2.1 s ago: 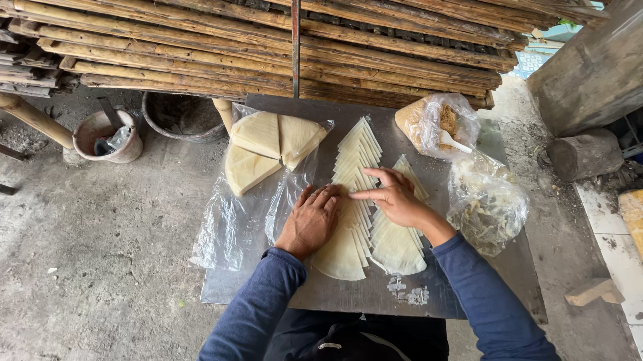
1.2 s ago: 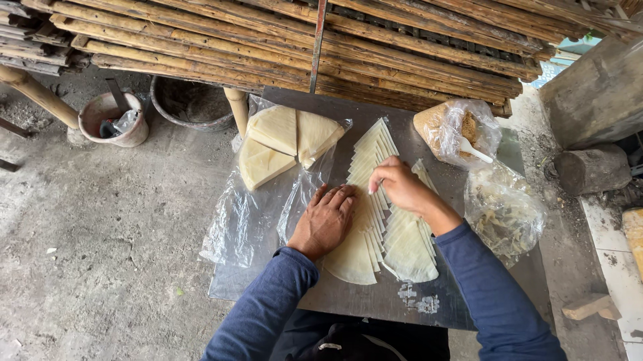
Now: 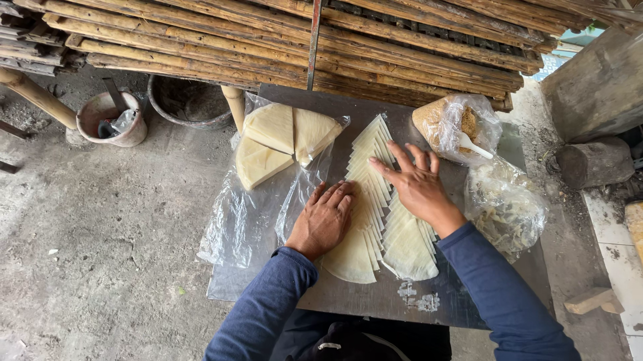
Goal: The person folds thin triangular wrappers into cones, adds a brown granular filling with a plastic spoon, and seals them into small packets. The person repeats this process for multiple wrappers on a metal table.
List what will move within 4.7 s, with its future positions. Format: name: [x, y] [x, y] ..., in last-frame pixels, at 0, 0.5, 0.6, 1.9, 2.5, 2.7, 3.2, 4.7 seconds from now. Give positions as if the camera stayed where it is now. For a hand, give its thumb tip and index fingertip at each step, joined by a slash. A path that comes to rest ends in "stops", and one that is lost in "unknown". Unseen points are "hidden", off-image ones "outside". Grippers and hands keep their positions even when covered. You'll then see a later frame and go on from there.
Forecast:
left hand: [348, 211]/[349, 193] [347, 212]/[349, 195] [347, 212]/[348, 195] [351, 200]/[352, 182] [347, 182]/[358, 168] [347, 183]/[357, 170] [348, 180]/[359, 166] [344, 177]/[352, 168]
right hand: [410, 176]/[369, 161] [409, 182]/[366, 175] [409, 175]/[367, 168] [393, 165]/[379, 148] [374, 174]/[371, 151] [373, 172]/[372, 150] [376, 173]/[366, 158] [521, 248]/[504, 223]

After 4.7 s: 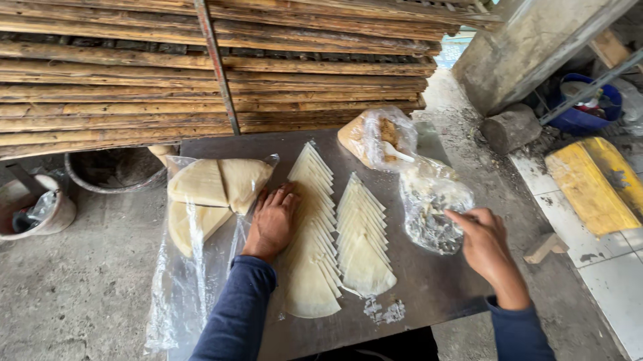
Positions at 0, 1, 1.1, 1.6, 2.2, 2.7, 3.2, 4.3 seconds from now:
right hand: [467, 230]/[446, 211] [410, 215]/[391, 203] [382, 210]/[359, 194] [332, 177]/[308, 164] [336, 173]/[310, 159] [344, 169]/[308, 162] [347, 168]/[315, 155] [340, 164]/[307, 149]

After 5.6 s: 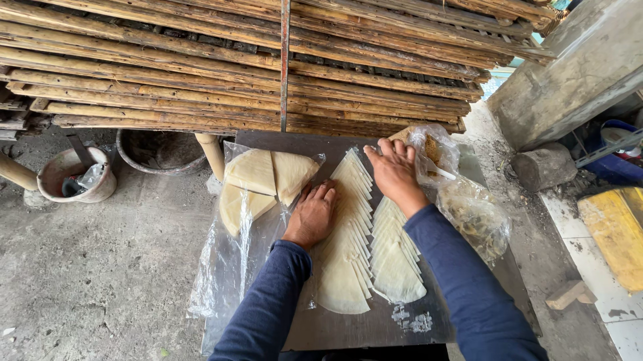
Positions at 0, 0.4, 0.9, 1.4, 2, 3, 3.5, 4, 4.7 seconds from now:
left hand: [332, 204]/[333, 188] [331, 202]/[334, 192] [336, 207]/[342, 198] [380, 299]/[388, 283] [375, 305]/[383, 287] [380, 299]/[385, 286] stops
right hand: [383, 163]/[365, 148] [432, 242]/[420, 220] [473, 303]/[417, 281] [442, 289]/[395, 271] [445, 297]/[409, 280] [411, 316]/[408, 277] [416, 280]/[411, 260] [427, 284]/[423, 281] [397, 266]/[393, 260]

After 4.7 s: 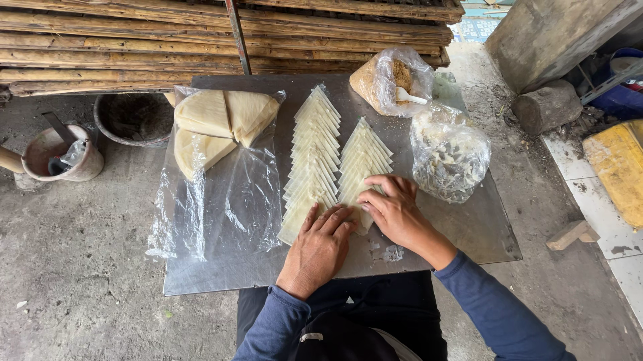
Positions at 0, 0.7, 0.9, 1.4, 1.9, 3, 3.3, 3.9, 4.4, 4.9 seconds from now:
left hand: [347, 238]/[352, 222] [344, 235]/[351, 223] [343, 233]/[349, 216] [274, 227]/[284, 219] [277, 250]/[283, 231] [289, 247]/[288, 241] [288, 246]/[289, 241] [315, 248]/[315, 233] [342, 238]/[344, 228] [348, 237]/[337, 225]
right hand: [367, 208]/[362, 203] [413, 245]/[411, 220] [477, 247]/[411, 224] [380, 247]/[323, 237] [328, 244]/[304, 237] [347, 257]/[335, 249] [389, 238]/[390, 228] [396, 236]/[395, 214] [407, 114]/[412, 102] [414, 105]/[417, 102]

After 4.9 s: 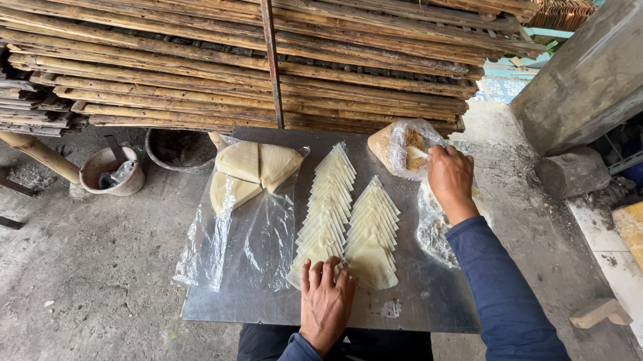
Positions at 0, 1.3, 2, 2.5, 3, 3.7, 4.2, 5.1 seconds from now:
white plastic spoon: [420, 153] [411, 238] [374, 282] [374, 279] [438, 157] [423, 159] stops
thin triangular wrapper: [372, 265] [369, 276] [362, 276] [362, 277] [361, 280] [366, 277] [366, 276] [364, 272]
left hand: [353, 282]/[344, 269] [355, 292]/[351, 289] [345, 291]/[342, 275] [344, 292]/[343, 277] [344, 294]/[342, 281] [347, 297]/[351, 279] [352, 296]/[357, 279] [353, 304]/[366, 286]
right hand: [431, 160]/[434, 157] [444, 249]/[438, 243] [402, 307]/[399, 297] [404, 300]/[400, 291] [465, 170]/[463, 166] [400, 308]/[402, 293] [396, 296]/[393, 287] [383, 288]/[382, 275]

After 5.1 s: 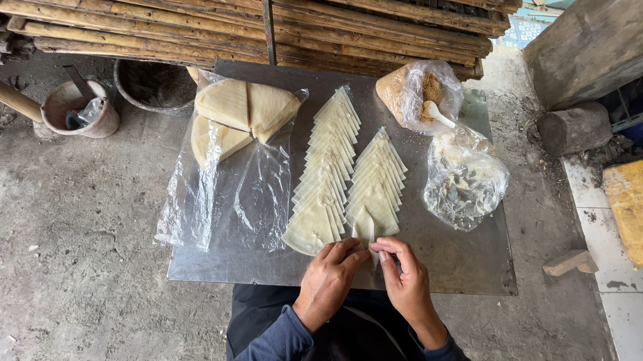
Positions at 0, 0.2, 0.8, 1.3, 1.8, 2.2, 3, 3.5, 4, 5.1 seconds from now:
thin triangular wrapper: [365, 237] [365, 235] [365, 234] [365, 233] [364, 232] [364, 232] [365, 250] [366, 244] stops
left hand: [351, 268]/[366, 250] [347, 270]/[368, 252] [354, 266]/[367, 248] [354, 262]/[361, 246] [358, 272]/[359, 252] [346, 266]/[358, 249] [359, 275]/[358, 265] [360, 260]/[354, 249] [360, 272]/[357, 258] [357, 261]/[349, 256]
right hand: [382, 253]/[382, 239] [391, 250]/[391, 236] [374, 256]/[382, 238] [372, 261]/[372, 247] [372, 274]/[369, 254] [370, 280]/[370, 255] [376, 277]/[373, 265] [377, 261]/[378, 247] [366, 273]/[367, 264] [369, 264]/[368, 254]

